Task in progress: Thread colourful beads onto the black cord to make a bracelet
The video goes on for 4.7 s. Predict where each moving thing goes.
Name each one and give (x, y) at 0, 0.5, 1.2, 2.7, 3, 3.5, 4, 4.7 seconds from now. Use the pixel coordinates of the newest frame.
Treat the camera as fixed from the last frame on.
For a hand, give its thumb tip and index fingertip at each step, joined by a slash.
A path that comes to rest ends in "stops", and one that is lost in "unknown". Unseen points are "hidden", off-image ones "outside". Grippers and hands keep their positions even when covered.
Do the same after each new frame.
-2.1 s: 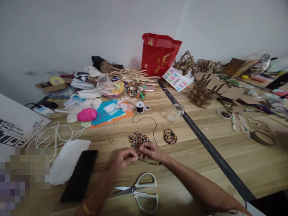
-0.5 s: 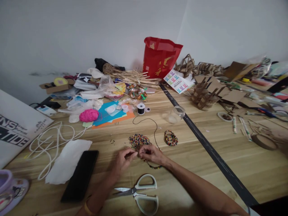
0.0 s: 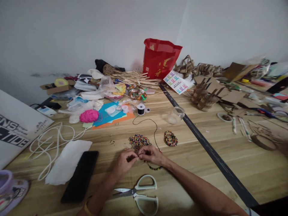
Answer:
left hand: (137, 157)/(137, 161) (137, 156)/(138, 160) (137, 156)/(137, 158) (133, 153)/(136, 153) (130, 148)/(132, 149) (133, 148)/(135, 147) (133, 149)/(136, 150) (133, 154)/(136, 154)
right hand: (139, 157)/(140, 158) (138, 157)/(140, 158) (138, 158)/(140, 158) (140, 151)/(142, 152) (140, 150)/(143, 152) (140, 150)/(142, 152) (140, 151)/(142, 153) (138, 155)/(141, 156)

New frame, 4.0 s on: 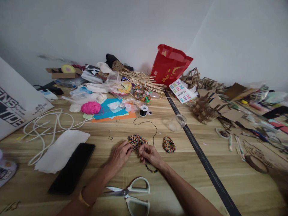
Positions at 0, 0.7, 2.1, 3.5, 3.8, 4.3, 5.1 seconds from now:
left hand: (130, 149)/(133, 150) (130, 153)/(133, 154) (134, 155)/(134, 158) stops
right hand: (139, 152)/(140, 154) (136, 155)/(139, 156) (135, 157)/(137, 158) stops

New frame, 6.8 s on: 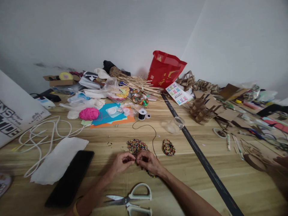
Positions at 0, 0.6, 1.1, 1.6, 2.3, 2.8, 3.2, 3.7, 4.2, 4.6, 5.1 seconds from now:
right hand: (136, 162)/(137, 164) (136, 163)/(137, 165) (136, 162)/(137, 164) (135, 162)/(137, 164) (136, 163)/(136, 164) (136, 162)/(137, 164) (136, 162)/(137, 164) (136, 161)/(136, 162) (138, 160)/(141, 165) stops

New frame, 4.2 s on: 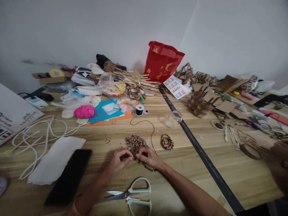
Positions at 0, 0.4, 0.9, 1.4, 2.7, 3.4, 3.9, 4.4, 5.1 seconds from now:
left hand: (131, 157)/(132, 159) (132, 158)/(132, 160) (132, 158)/(132, 159) (131, 157)/(132, 159) (132, 158)/(132, 161) (125, 148)/(128, 148) (125, 148)/(128, 147) (125, 149)/(128, 150) (124, 149)/(127, 151)
right hand: (136, 156)/(139, 161) (137, 153)/(138, 157) (136, 154)/(137, 158) (135, 157)/(136, 158) (134, 158)/(136, 160) (134, 157)/(137, 158) (135, 156)/(137, 157) stops

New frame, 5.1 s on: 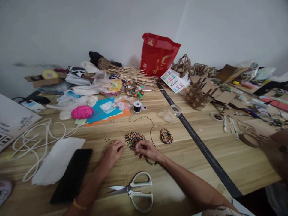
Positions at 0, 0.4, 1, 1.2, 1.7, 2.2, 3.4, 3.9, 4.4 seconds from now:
left hand: (124, 146)/(126, 148) (124, 148)/(126, 150) (128, 152)/(130, 153) (129, 153)/(130, 153) (130, 155)/(131, 154) stops

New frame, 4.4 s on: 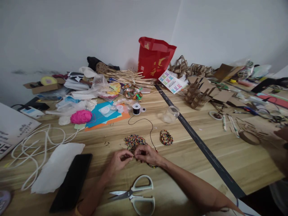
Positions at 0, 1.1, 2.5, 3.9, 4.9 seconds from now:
right hand: (134, 158)/(136, 157) (133, 160)/(135, 159) (136, 154)/(139, 162) (135, 158)/(136, 159) (134, 158)/(137, 158)

